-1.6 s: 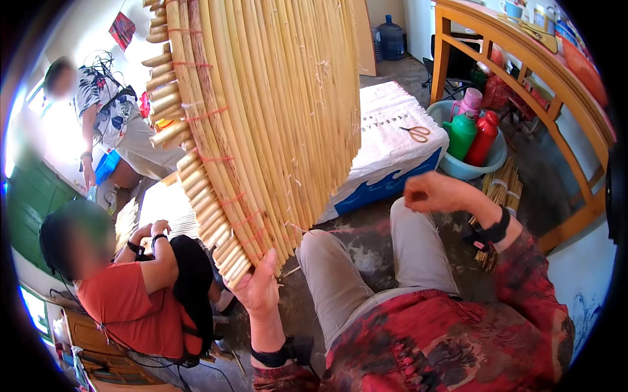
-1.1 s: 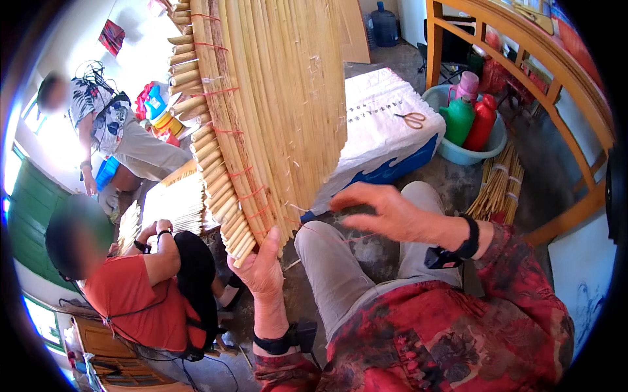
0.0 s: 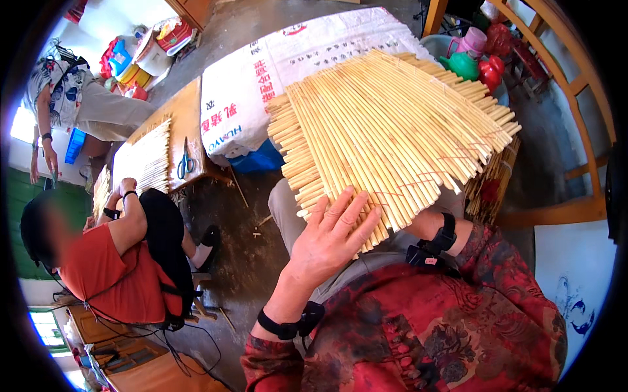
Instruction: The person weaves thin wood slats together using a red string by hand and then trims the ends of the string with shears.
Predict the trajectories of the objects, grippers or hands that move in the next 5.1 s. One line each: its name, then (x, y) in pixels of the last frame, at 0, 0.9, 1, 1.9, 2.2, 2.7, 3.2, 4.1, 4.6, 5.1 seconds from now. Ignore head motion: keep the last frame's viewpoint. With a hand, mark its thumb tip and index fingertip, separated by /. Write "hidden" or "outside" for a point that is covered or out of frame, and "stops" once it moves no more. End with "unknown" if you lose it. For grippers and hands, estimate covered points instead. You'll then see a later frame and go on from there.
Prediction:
woven wood slat mat: (378, 132) (371, 150) (371, 150) (353, 144) (349, 143) (346, 141) (351, 142) (347, 139) (349, 140) (350, 146)
left hand: (355, 233)/(374, 210) (317, 244)/(323, 227) (320, 241)/(326, 223) (350, 229)/(356, 209) (355, 227)/(361, 208) (362, 223)/(367, 203) (366, 224)/(370, 205) (370, 223)/(377, 206) (368, 222)/(374, 203) (358, 222)/(363, 200)
right hand: (360, 221)/(358, 219) (390, 247)/(383, 238) (389, 247)/(383, 238) (362, 211)/(366, 207) (370, 211)/(375, 205) (377, 209)/(378, 202) (380, 210)/(381, 198) (384, 207)/(391, 201) (389, 204)/(391, 198) (376, 203)/(387, 195)

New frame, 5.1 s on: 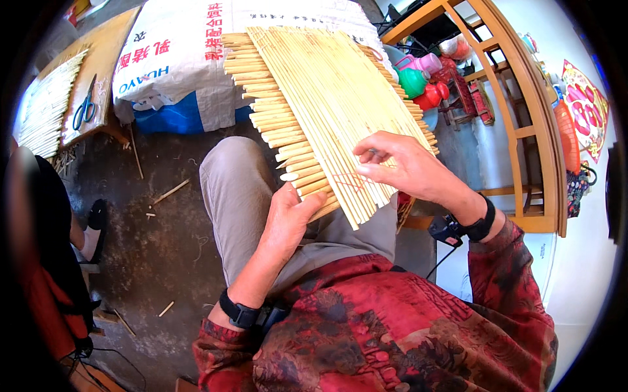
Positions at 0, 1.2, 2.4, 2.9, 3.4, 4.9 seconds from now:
woven wood slat mat: (330, 106) (347, 105) (354, 88) (359, 89) (350, 93) (355, 98)
red string: (349, 182) (340, 181) hidden hidden hidden (589, 213)
left hand: (324, 193)/(326, 170) (321, 183)/(326, 170) (361, 185)/(367, 177) (338, 164)/(340, 141) (303, 167)/(302, 152) unknown
right hand: (360, 171)/(366, 165) (360, 187)/(356, 190) (317, 167)/(317, 162) (320, 161)/(318, 156) (334, 141)/(333, 145) (321, 175)/(309, 157)

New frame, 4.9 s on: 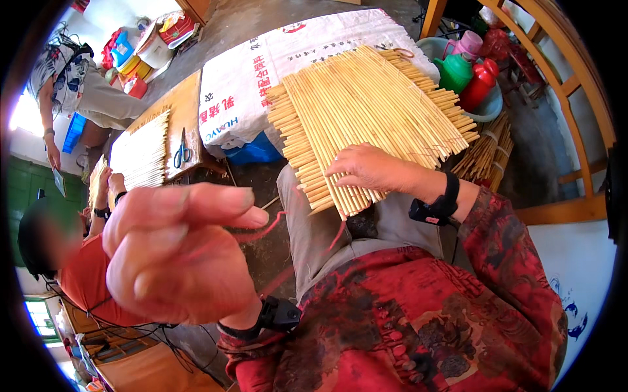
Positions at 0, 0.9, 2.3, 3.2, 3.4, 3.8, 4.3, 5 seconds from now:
woven wood slat mat: (368, 116) (367, 124) (367, 124) (349, 124) stops
red string: (275, 223) (308, 298) (347, 245) (305, 192) (286, 200) (265, 225) (277, 223) (293, 213)
left hand: (142, 259)/(167, 221) outside (343, 213)/(351, 208) (277, 202)/(279, 200) (237, 209)/(239, 210) (200, 249)/(192, 238) (307, 221)/(308, 206) (340, 210)/(342, 194)
right hand: (340, 186)/(332, 173) (362, 261)/(352, 252) (366, 260)/(367, 257) (355, 182)/(357, 178) (360, 180)/(362, 179) (357, 183)/(360, 181) (351, 184)/(355, 180) (351, 185)/(356, 180)

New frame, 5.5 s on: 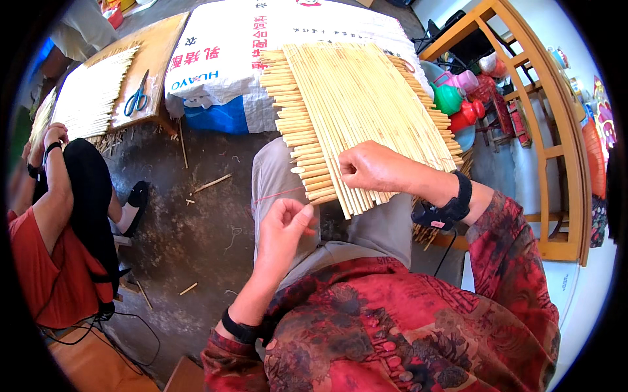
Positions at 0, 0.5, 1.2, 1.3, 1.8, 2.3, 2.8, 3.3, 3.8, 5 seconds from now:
woven wood slat mat: (357, 115) (349, 112) (347, 108) (347, 110) (349, 111) (354, 109) (353, 110) (358, 109) (370, 118) (385, 115)
left hand: (310, 210)/(308, 210) (351, 191)/(350, 174) (348, 190)/(343, 171) (348, 191)/(343, 170) (346, 191)/(340, 172) (347, 192)/(337, 171) (345, 192)/(336, 170) (337, 186)/(327, 163) (318, 207)/(317, 198) (333, 183)/(338, 178)
right hand: (347, 180)/(351, 177) (348, 179)/(351, 179) (353, 179)/(354, 180) (357, 179)/(358, 180) (337, 181)/(343, 182) (340, 179)/(347, 184) (340, 173)/(347, 185) (355, 184)/(357, 193) (355, 197)/(352, 203) (337, 183)/(325, 169)

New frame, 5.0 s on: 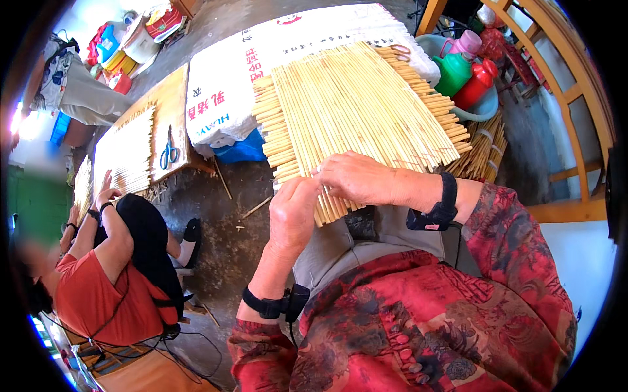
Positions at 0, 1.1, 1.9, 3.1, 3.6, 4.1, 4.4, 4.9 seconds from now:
red string: hidden (327, 162) hidden (308, 187) (480, 84) (475, 260) (453, 244) (445, 268)
left hand: (316, 194)/(318, 189) (325, 207)/(321, 201) (304, 190)/(304, 186) (318, 206)/(282, 173) (314, 200)/(294, 175) (352, 267)/(354, 263) (340, 263)/(346, 244) (343, 254)/(351, 244)
right hand: (332, 190)/(317, 180) (349, 131)/(343, 141) (329, 212)/(303, 168) (312, 173)/(312, 174) unknown

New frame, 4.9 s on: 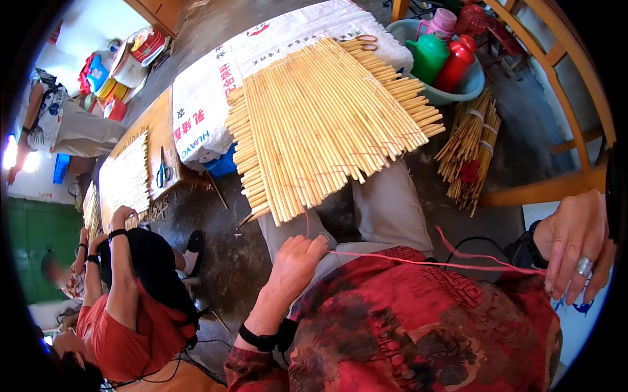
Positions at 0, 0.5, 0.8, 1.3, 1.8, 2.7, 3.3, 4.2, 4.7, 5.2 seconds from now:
woven wood slat mat: (324, 120) (324, 120) (324, 120) (324, 120) (324, 120) (324, 120) (330, 115) (342, 108) (344, 111) (336, 114)
red string: (412, 262) (319, 229) (344, 242) (275, 242) (235, 266) hidden hidden hidden hidden hidden
left hand: (319, 252)/(324, 241) (346, 255)/(350, 242) (332, 256)/(337, 251) (236, 252)/(237, 254) (197, 313)/(198, 312) (201, 260)/(200, 253) (331, 199)/(339, 166) (347, 199)/(350, 155) (391, 197)/(402, 150) (390, 167)/(396, 142)

